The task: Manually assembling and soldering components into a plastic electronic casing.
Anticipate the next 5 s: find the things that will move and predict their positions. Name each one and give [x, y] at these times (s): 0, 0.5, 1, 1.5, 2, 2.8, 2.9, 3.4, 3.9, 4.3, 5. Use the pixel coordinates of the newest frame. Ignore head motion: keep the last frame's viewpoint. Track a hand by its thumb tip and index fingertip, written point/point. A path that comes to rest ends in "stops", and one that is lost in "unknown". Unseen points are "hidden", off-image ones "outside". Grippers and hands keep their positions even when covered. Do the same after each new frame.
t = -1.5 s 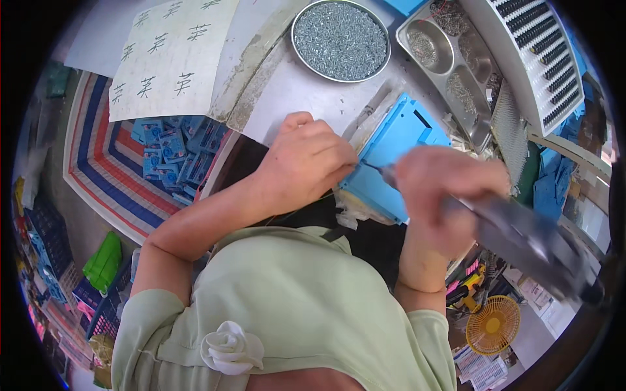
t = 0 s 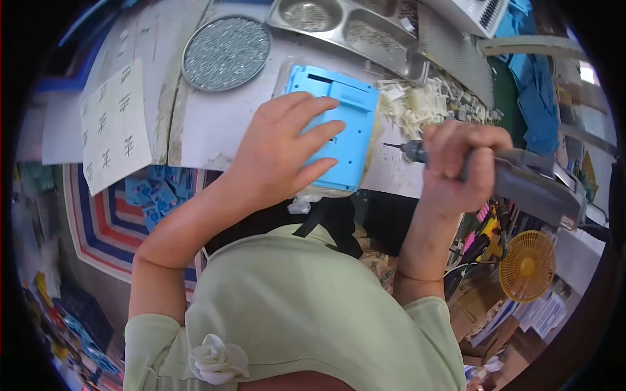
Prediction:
grey electric screwdriver: [509, 176] [505, 210] [556, 235] hidden hidden hidden hidden hidden hidden hidden hidden
closed blue plastic casing: [328, 127] [330, 131] [330, 114] [172, 232] hidden hidden hidden hidden hidden hidden hidden
open blue casing with circuit board and wires: hidden hidden hidden hidden hidden hidden hidden [346, 142] [323, 130] [326, 130] [329, 129]
left hand: [328, 161]/[338, 127] [327, 163]/[343, 132] [322, 108]/[334, 71] [164, 245]/[170, 245] unknown
right hand: [476, 150]/[476, 136] [451, 196]/[443, 179] [537, 197]/[530, 170] [515, 128]/[504, 107] [498, 104]/[501, 68] [520, 97]/[557, 106] [517, 144]/[538, 113] [392, 130]/[354, 122] [356, 127]/[373, 146] [350, 196]/[370, 176] [349, 164]/[348, 155]

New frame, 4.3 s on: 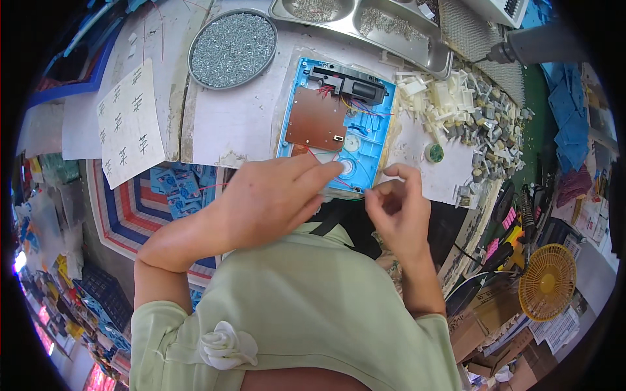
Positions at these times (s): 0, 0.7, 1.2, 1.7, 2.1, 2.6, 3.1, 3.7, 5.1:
left hand: [312, 200]/[338, 170] [325, 193]/[338, 180] [262, 191]/[258, 183] [277, 222]/[275, 216] [278, 219]/[272, 215] [282, 185]/[285, 175] [282, 189]/[285, 179] stops
right hand: [364, 194]/[385, 173] [362, 161]/[360, 152] [311, 189]/[297, 166] [288, 183]/[289, 171] [287, 184]/[294, 174] [417, 88]/[421, 83] outside [361, 177]/[359, 168] [424, 108]/[421, 91]

